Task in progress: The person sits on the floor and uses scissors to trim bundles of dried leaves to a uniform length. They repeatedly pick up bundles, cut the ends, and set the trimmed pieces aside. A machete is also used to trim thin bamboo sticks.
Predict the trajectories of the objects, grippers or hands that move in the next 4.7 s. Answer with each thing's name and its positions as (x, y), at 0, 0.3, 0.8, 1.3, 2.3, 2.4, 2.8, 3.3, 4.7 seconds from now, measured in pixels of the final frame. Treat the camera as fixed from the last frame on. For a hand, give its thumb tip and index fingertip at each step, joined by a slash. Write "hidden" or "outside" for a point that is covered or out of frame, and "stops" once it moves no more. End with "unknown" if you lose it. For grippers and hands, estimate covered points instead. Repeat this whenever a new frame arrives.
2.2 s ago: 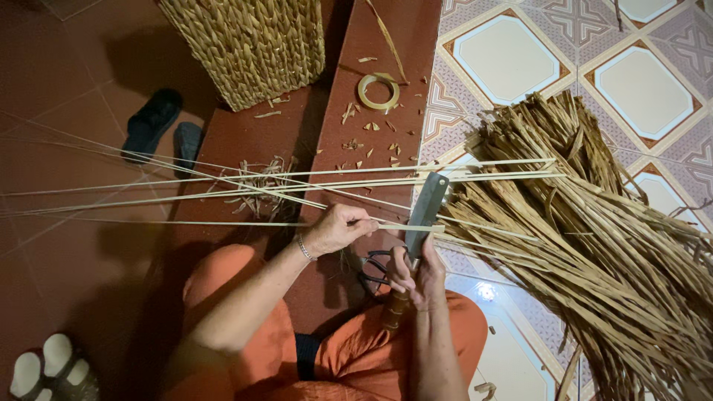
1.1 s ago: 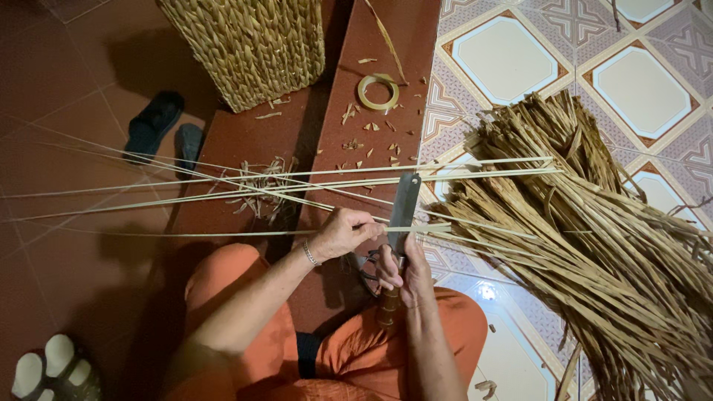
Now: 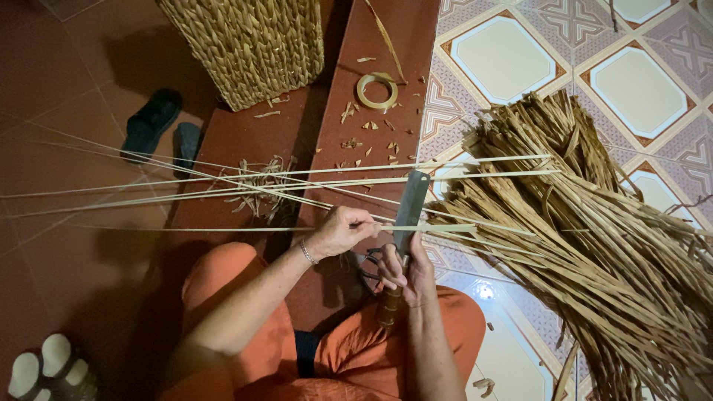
machete with wooden handle: (402, 239) (400, 241) (416, 240) (393, 242) (408, 240) (408, 240) (398, 245) (394, 241) (393, 226)
long thin bamboo strip: (329, 228) (333, 233) (346, 227) (343, 231) (361, 226) (361, 226) (357, 230) (351, 229) (381, 209)
left hand: (378, 229)/(375, 233) (380, 228)/(378, 233) (368, 227)/(366, 233) (378, 230)/(374, 235) (368, 227)/(366, 231) (370, 227)/(367, 231) (415, 229)/(417, 225) (406, 218)/(402, 220) (400, 185)/(400, 139)
right hand: (422, 231)/(390, 244) (420, 232)/(383, 236) (437, 234)/(396, 222) (413, 234)/(378, 240) (426, 231)/(390, 219) (427, 231)/(392, 219) (411, 232)/(393, 240) (407, 226)/(389, 236) (410, 209)/(382, 230)

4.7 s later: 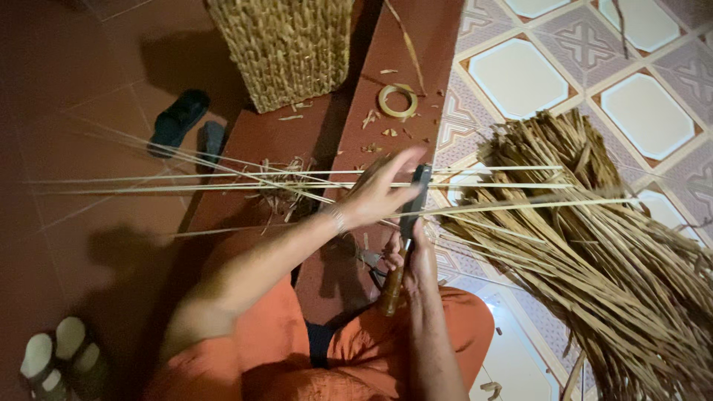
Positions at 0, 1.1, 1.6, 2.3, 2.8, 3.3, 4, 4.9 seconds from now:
machete with wooden handle: (407, 232) (451, 247) (456, 239) (407, 246) (427, 234) (475, 237) (392, 239) (431, 231)
long thin bamboo strip: (396, 215) (390, 198) (387, 211) (425, 214) (409, 216) (394, 217) (392, 223) (399, 216)
left hand: (417, 191)/(420, 148) (378, 201)/(377, 199) (383, 214)/(383, 213) (436, 218)/(432, 204) (411, 181)/(406, 188) (276, 124)/(290, 133) (404, 130)/(413, 128) (344, 164)/(351, 175)
right hand: (424, 216)/(396, 235) (474, 236)/(447, 219) (479, 231)/(454, 215) (410, 226)/(398, 235) (441, 218)/(424, 224) (492, 226)/(471, 226) (400, 224)/(387, 232) (447, 216)/(430, 221)

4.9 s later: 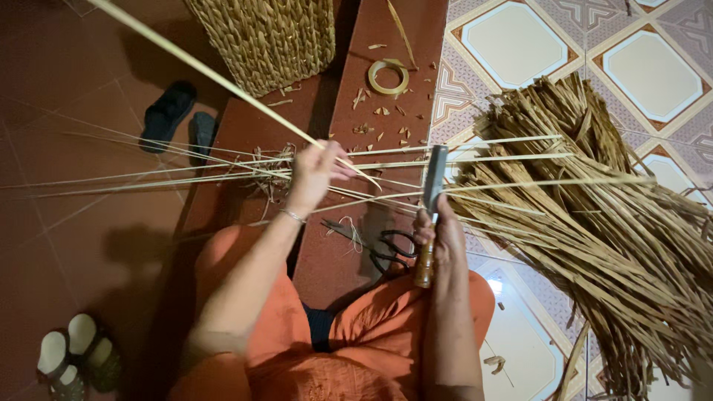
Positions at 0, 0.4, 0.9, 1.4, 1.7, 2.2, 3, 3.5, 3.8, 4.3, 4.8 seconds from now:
machete with wooden handle: (430, 209) (420, 207) (440, 205) (458, 212) (451, 215) (447, 214) (409, 219) (400, 224) (393, 227) (398, 221) (396, 231)
long thin bamboo strip: (396, 196) (392, 195) (392, 195) (381, 187) (381, 195) (380, 192) (385, 204) (382, 207) (385, 206) (389, 200) (398, 203)
left hand: (336, 145)/(345, 156) (361, 136)/(366, 144) (372, 203)/(369, 201) (368, 192)/(369, 193) (367, 200)/(367, 202) (364, 198)/(364, 201) (368, 207)/(360, 213) (368, 210)/(358, 214) (372, 210)/(365, 213) (380, 200)/(372, 190) (447, 177)/(446, 186)
right hand: (445, 193)/(429, 199) (433, 195)/(410, 195) (460, 194)/(431, 184) (482, 208)/(454, 199) (476, 204)/(451, 190) (468, 205)/(444, 197) (421, 203)/(394, 201) (411, 205)/(381, 209) (406, 208)/(378, 214) (409, 203)/(391, 209) (404, 212)/(392, 221)

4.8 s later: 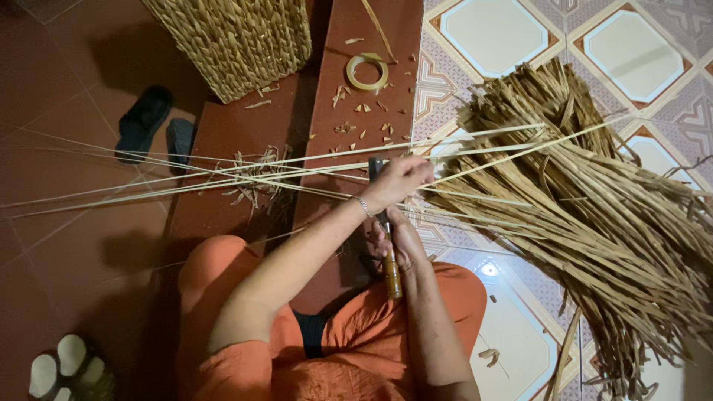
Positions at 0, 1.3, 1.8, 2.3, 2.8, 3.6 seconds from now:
machete with wooden handle: (384, 226) (397, 212) (413, 206) (384, 223) (401, 228) (421, 217)
long thin bamboo strip: (384, 198) (377, 198) (367, 196) (371, 211) (366, 170) (325, 181)
left hand: (431, 169)/(431, 178) (394, 152)/(391, 120) (344, 200)/(345, 201) (359, 213)/(359, 214) (344, 177)/(346, 175) (310, 184)/(314, 192)
right hand: (391, 206)/(379, 217) (410, 194)/(385, 198) (430, 191)/(398, 183) (398, 211)/(368, 206) (418, 217)/(385, 206) (440, 207)/(410, 194)

